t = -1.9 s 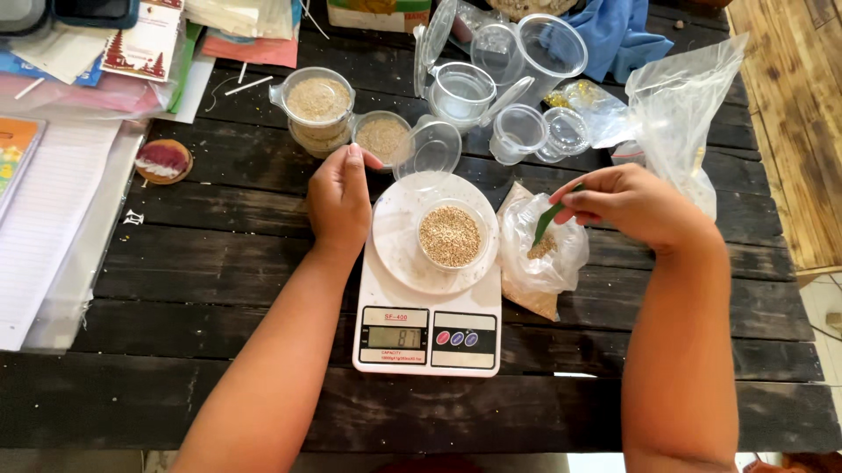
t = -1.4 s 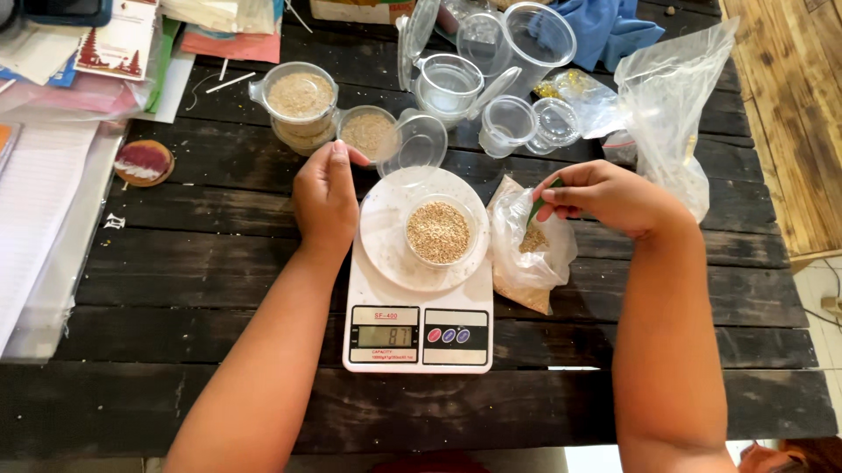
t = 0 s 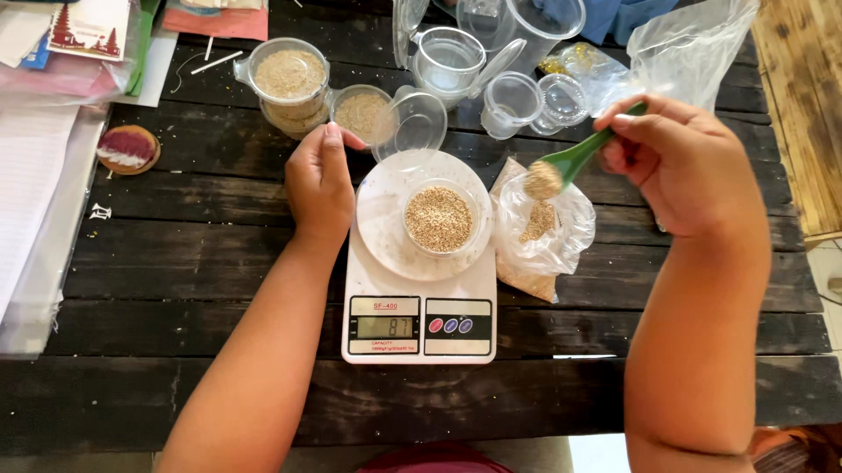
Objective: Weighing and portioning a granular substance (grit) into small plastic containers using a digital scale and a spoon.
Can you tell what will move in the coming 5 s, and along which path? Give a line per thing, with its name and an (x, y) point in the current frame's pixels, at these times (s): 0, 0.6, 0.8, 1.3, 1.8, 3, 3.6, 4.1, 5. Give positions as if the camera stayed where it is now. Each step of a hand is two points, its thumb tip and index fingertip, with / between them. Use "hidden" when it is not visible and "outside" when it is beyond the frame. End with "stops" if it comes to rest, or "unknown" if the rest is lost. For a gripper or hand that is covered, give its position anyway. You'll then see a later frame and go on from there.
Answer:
green plastic spoon: (579, 154) (516, 166) (512, 165) (512, 163) (513, 161) (513, 161) (516, 160) (490, 172) (512, 157)
right hand: (620, 122)/(602, 126) (559, 135)/(538, 143) (552, 134)/(531, 145) (556, 134)/(534, 142) (557, 132)/(537, 140) (557, 133)/(534, 141) (561, 134)/(540, 140) (531, 160)/(507, 165) (556, 147)/(534, 146)

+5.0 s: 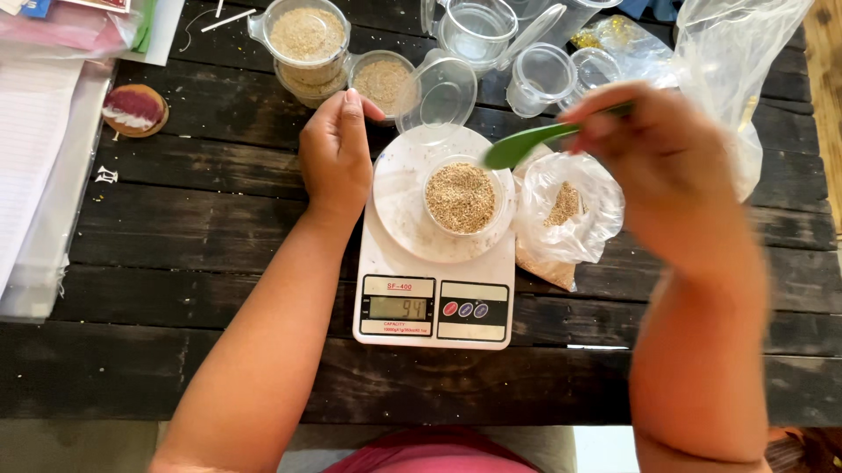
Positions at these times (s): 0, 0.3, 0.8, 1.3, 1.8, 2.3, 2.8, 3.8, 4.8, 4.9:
green plastic spoon: (543, 134) (630, 170) (576, 186) (589, 195) (609, 182) (622, 180) (637, 176) (643, 175) (533, 147) (533, 151)
right hand: (592, 124)/(569, 122) (669, 147)/(640, 157) (602, 178)/(581, 180) (614, 176)/(596, 184) (655, 163)/(634, 166) (667, 159)/(649, 164) (682, 159)/(670, 159) (688, 157)/(674, 159) (582, 116)/(556, 125) (579, 120)/(555, 130)

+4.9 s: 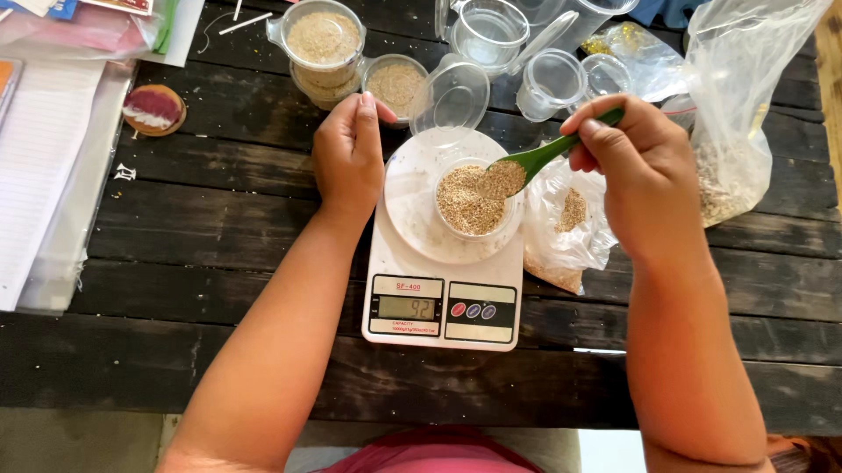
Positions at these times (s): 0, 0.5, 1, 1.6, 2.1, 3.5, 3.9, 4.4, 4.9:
green plastic spoon: (543, 155) (550, 155) (550, 151) (548, 151) (548, 150) (520, 169) (643, 146) (600, 188) (582, 222)
right hand: (590, 125)/(566, 135) (602, 127)/(577, 134) (602, 125)/(577, 132) (602, 125)/(577, 130) (605, 125)/(580, 130) (565, 156)/(540, 159) (697, 125)/(670, 124) (641, 188)/(620, 188) (600, 214)/(583, 218)

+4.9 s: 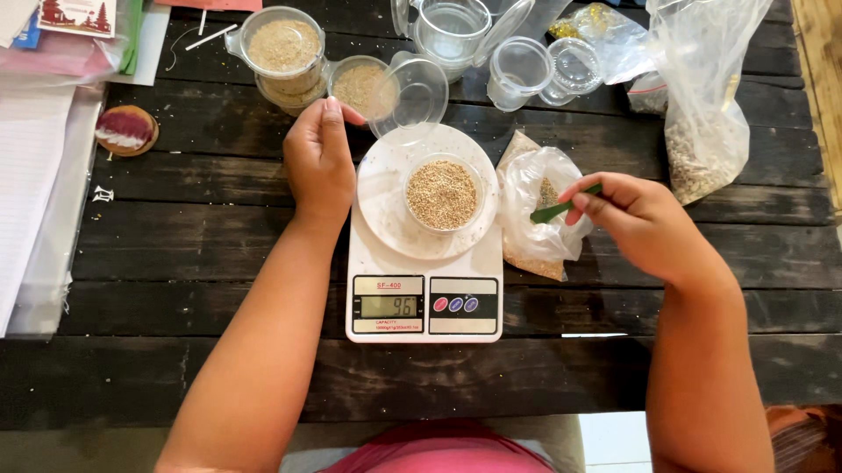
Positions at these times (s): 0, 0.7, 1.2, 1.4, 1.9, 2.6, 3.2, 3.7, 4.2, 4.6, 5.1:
green plastic spoon: (560, 208) (603, 181) (614, 173) (616, 173) (616, 145) (521, 148) (514, 154) (592, 159) (576, 187) (644, 158) (626, 171)
right hand: (578, 199)/(562, 204) (646, 160)/(628, 163) (659, 158)/(642, 160) (661, 158)/(646, 158) (668, 128)/(655, 125) (570, 128)/(552, 131) (564, 138)/(543, 141) (640, 152)/(625, 141) (604, 172)/(587, 175) (666, 152)/(655, 154) (652, 162)/(639, 164)

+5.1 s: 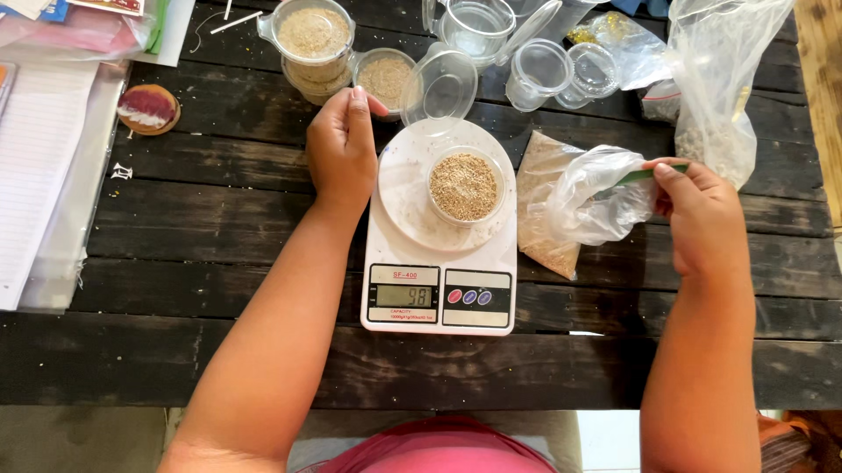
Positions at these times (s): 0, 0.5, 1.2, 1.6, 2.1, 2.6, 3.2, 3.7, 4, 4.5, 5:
green plastic spoon: (637, 176) (647, 184) (680, 199) (658, 155) (543, 131) (540, 140) (548, 138) (556, 138) (527, 143) (641, 148) (723, 156)
right hand: (663, 168)/(650, 170) (691, 176)/(676, 175) (729, 192)/(716, 190) (712, 137)/(700, 137) (596, 107)/(572, 114) (596, 121)/(575, 123) (607, 118)/(586, 123) (616, 119)/(595, 123) (585, 138)/(568, 144) (755, 195)/(722, 201) (827, 197)/(790, 189)

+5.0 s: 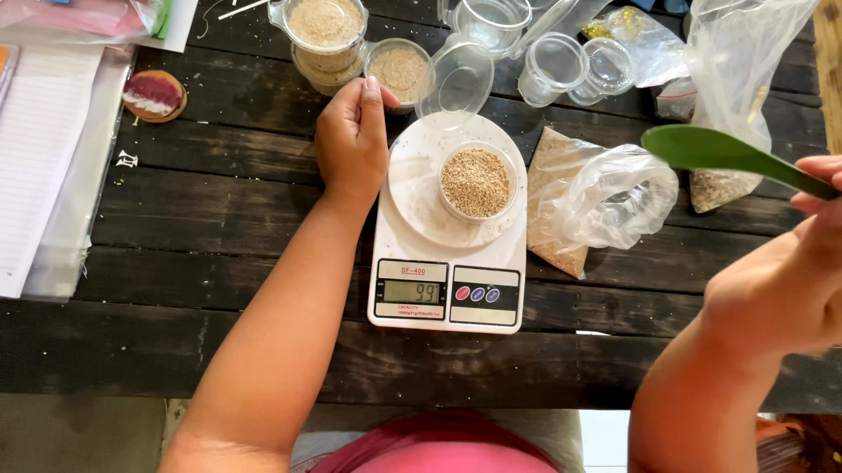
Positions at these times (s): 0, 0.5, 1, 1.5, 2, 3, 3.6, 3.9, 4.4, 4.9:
green plastic spoon: (743, 156) (637, 182) (622, 190) (656, 198) (676, 167) (606, 139) (627, 180) (618, 186) (674, 190) (645, 148)
right hand: outside/(812, 191) (675, 180)/(662, 173) (650, 184)/(638, 180) (700, 190)/(687, 184) (739, 156)/(727, 145) (712, 168)/(682, 181) (656, 169)/(642, 167) (637, 174)/(625, 175) (720, 175)/(711, 169) (701, 124)/(686, 120)

